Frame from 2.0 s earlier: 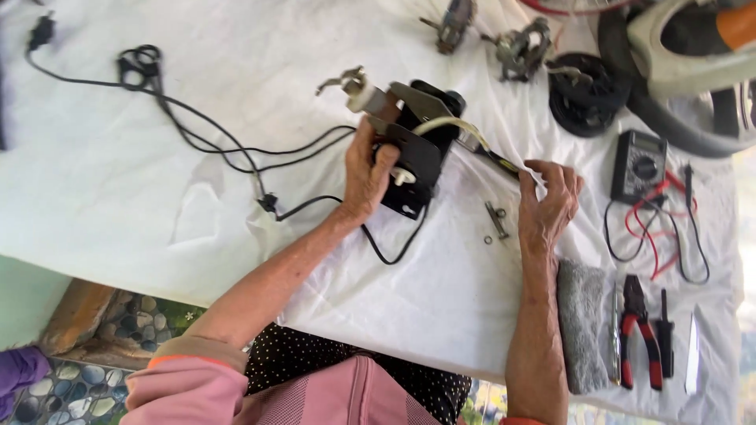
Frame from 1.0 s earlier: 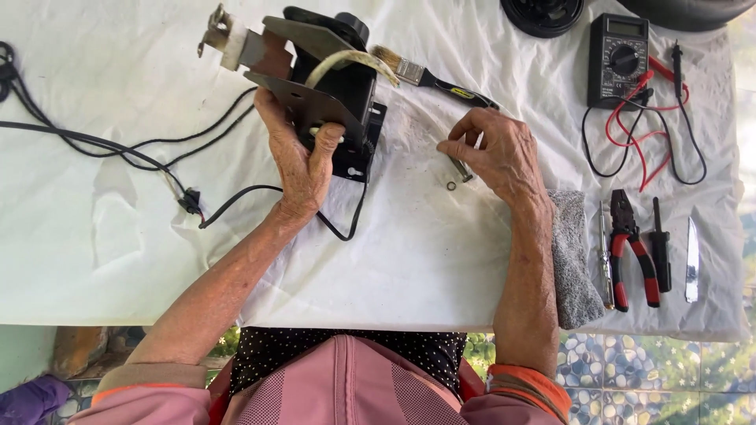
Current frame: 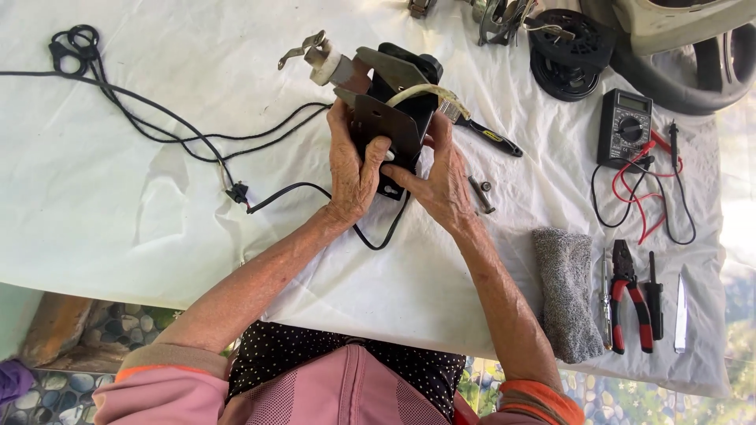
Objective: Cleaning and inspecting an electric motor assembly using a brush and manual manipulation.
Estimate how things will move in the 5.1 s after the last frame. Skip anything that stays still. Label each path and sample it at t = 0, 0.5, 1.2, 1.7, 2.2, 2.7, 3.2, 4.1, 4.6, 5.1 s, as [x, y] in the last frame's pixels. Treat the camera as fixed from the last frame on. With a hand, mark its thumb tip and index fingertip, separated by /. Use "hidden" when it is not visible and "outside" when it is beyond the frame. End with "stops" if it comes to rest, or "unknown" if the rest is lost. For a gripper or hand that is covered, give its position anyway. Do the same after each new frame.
black fan motor mount assembly with power cord: [387, 114] [417, 133] [421, 138] [426, 134] [423, 126] [397, 128] [392, 112] [371, 118] [369, 118] [372, 131]
left hand: [384, 137]/[350, 84] [398, 148]/[388, 89] [382, 137]/[399, 100] [357, 94]/[360, 91] [412, 190]/[391, 110] [397, 194]/[411, 92] [422, 169]/[377, 68] [347, 145]/[361, 48] [348, 149]/[359, 52] [341, 166]/[367, 63]
right hand: [379, 171]/[421, 106] [384, 182]/[437, 156] [385, 171]/[454, 128] [409, 164]/[470, 125] [394, 155]/[470, 127] [383, 220]/[416, 157] [433, 133]/[425, 99] [398, 165]/[411, 124] [416, 138]/[416, 126] [411, 167]/[414, 156]

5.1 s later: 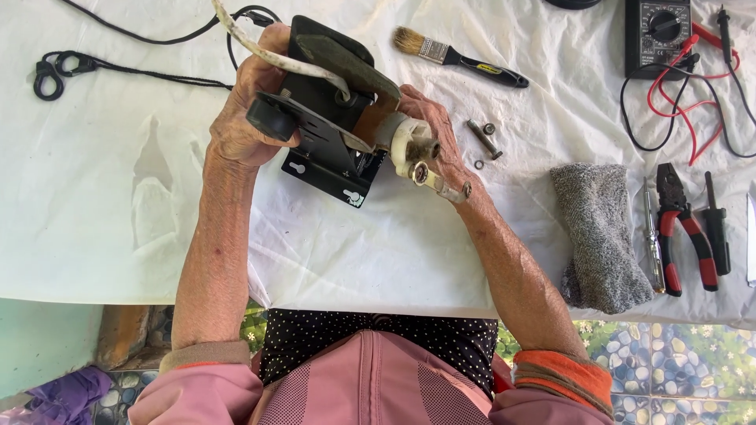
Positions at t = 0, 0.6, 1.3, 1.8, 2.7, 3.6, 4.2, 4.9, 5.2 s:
black fan motor mount assembly with power cord: [333, 109] [333, 99] [337, 100] [328, 104] [305, 108] [298, 112] [312, 105] [318, 100] [310, 105]
left hand: [300, 150]/[297, 37] [313, 131]/[302, 33] [325, 129]/[311, 36] [298, 145]/[308, 9] [280, 129]/[288, 27] [267, 125]/[287, 31] [320, 141]/[304, 28] [307, 137]/[230, 17] [329, 135]/[282, 72]
right hand: [390, 140]/[392, 128] [399, 92]/[397, 92] [440, 77]/[437, 51] [426, 128]/[438, 16] [402, 103]/[404, 46] [394, 86]/[395, 17] [399, 76]/outside [405, 70]/outside [399, 71]/outside

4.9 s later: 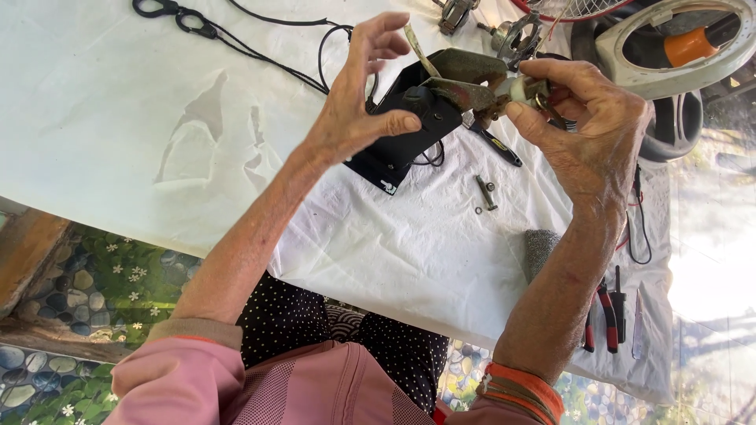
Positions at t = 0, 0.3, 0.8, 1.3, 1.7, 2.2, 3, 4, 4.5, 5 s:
long steel bolt: [486, 192] [486, 192] [486, 192] [486, 192] [486, 192] [486, 192] [462, 163] [427, 141] [430, 140] [433, 140]
left hand: [422, 131]/[402, 22] [441, 135]/[431, 76] [424, 127]/[436, 87] [422, 122]/[428, 82] [423, 123]/[428, 83] [423, 122]/[425, 81] [425, 128]/[428, 90] [415, 131]/[428, 85] [425, 130]/[429, 85] [431, 122]/[433, 85]
right hand: [509, 112]/[534, 61] [506, 111]/[530, 61] [506, 110]/[530, 61] [503, 111]/[525, 62] [497, 125]/[524, 71] [510, 191]/[513, 181] [458, 191]/[485, 189] [403, 173]/[421, 159] [412, 169]/[427, 161] [412, 176]/[436, 164]

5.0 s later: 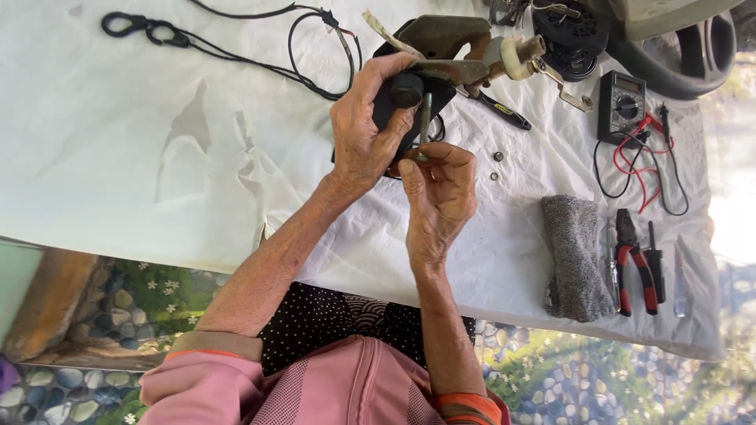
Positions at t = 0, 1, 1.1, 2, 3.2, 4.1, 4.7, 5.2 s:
black fan motor mount assembly with power cord: [416, 87] [429, 87] [429, 86] [433, 86] stops
long steel bolt: [424, 122] [459, 124] [480, 107] [480, 92] [445, 116] [550, 72] [505, 70] [510, 60]
left hand: [417, 104]/[412, 64] [430, 103]/[422, 65] [430, 103]/[422, 65] [427, 107]/[434, 58] [428, 106]/[433, 55] [429, 101]/[429, 54] [434, 88]/[436, 51] [429, 103]/[432, 52]
right hand: [403, 165]/[427, 149] [452, 148]/[473, 104] [463, 133]/[497, 87] [470, 122]/[499, 74] [444, 140]/[458, 119] [537, 84]/[533, 69] [489, 81]/[493, 69] [495, 81]/[504, 61]

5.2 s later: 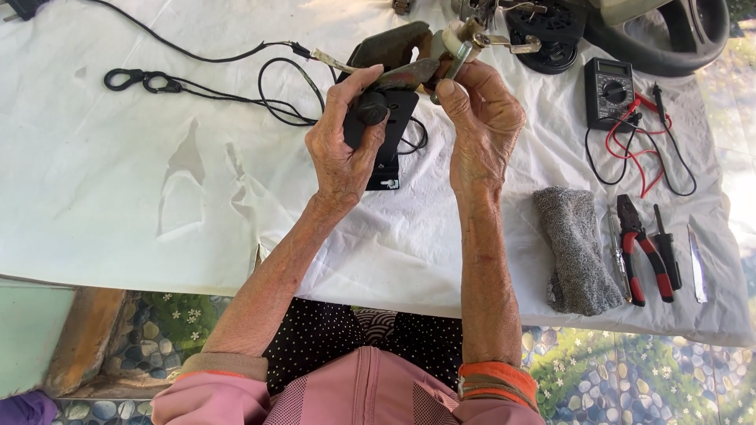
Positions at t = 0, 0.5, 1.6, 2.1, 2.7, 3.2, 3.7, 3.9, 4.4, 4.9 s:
long steel bolt: [455, 67] [459, 74] [402, 132] [407, 135] [403, 134] [403, 130] [408, 134] [405, 130] [409, 136] [406, 127]
right hand: [442, 90]/[448, 70] [445, 101]/[451, 83] [400, 147]/[403, 130] [403, 164]/[404, 132] [411, 151]/[412, 135] [409, 153]/[413, 137] [404, 157]/[421, 125] [407, 152]/[414, 133] [401, 160]/[416, 125] [417, 143]/[403, 141]

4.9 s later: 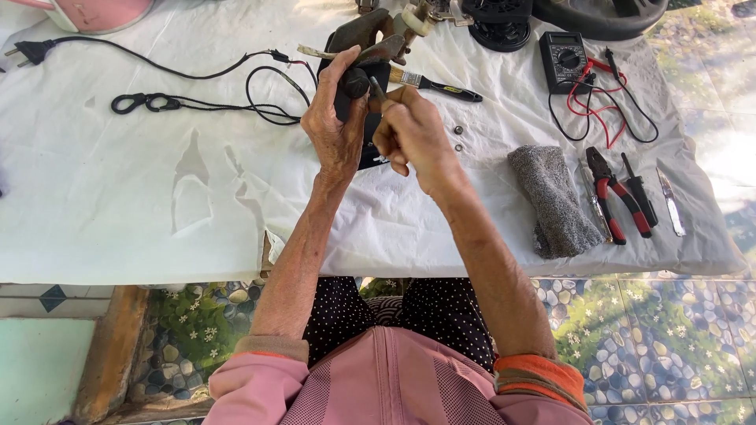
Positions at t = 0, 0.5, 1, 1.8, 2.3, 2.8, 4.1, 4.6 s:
long steel bolt: [379, 94] [382, 102] [395, 25] [381, 19] [382, 19] [408, 85] [395, 36] [391, 88]
right hand: [391, 106]/[379, 108] [389, 110]/[392, 107] [395, 44]/[397, 34] [389, 35]/[387, 20] [393, 37]/[393, 30] [412, 95]/[409, 77] [396, 70]/[395, 53] [394, 100]/[397, 89]

